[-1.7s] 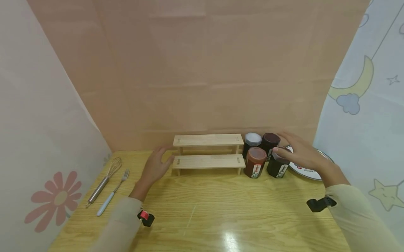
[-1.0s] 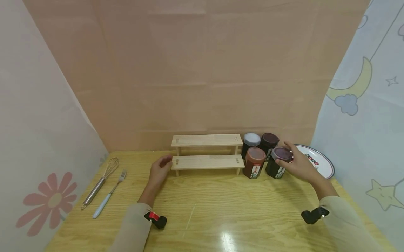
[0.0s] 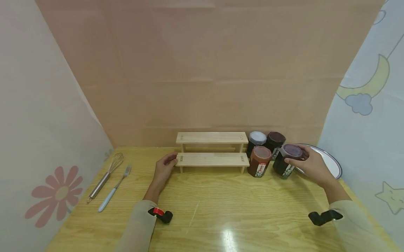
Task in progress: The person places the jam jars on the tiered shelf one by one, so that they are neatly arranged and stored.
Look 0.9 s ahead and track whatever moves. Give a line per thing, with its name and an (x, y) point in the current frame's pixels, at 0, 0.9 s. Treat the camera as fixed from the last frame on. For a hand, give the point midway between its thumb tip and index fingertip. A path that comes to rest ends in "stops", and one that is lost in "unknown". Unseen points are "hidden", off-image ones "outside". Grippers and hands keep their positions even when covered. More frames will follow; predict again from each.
dark jam jar with light purple lid: (287, 161) (255, 128)
right hand: (295, 153) (260, 118)

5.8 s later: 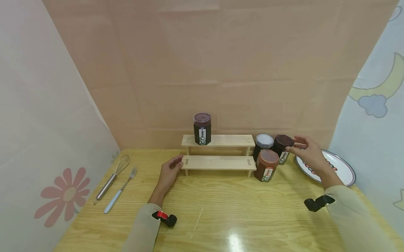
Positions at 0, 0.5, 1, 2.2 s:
dark jam jar with maroon lid: (281, 149) (281, 149) (282, 149) (285, 135)
right hand: (296, 142) (291, 141) (291, 142) (295, 126)

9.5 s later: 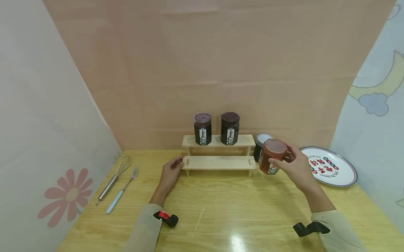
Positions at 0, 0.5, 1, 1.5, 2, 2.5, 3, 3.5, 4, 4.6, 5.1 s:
red-orange jam jar: (272, 157) (260, 155) (244, 155) (231, 157) (221, 156) (221, 156) (214, 155) (205, 154) stops
right hand: (281, 151) (267, 149) (249, 149) (235, 150) (226, 149) (230, 152) (222, 151) (213, 150) (210, 150) (214, 149) (242, 144)

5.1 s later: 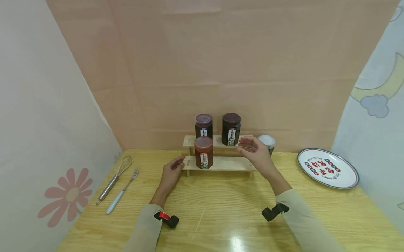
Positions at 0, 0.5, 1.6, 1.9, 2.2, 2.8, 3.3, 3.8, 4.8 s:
dark jam jar with white lid: (265, 149) (265, 149) (265, 149) (265, 150) (264, 149) (267, 150) (268, 150) (263, 151) (243, 155)
right hand: (243, 145) (268, 139) (273, 143) (272, 144) (272, 144) (276, 143) (278, 142) (272, 144) (251, 148)

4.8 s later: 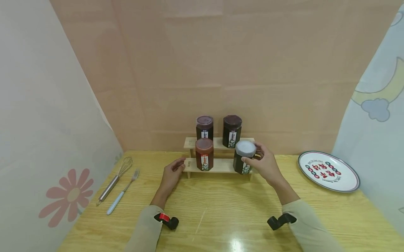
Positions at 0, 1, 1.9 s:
dark jam jar with white lid: (244, 157) (240, 157) (233, 155)
right hand: (252, 151) (250, 153) (242, 152)

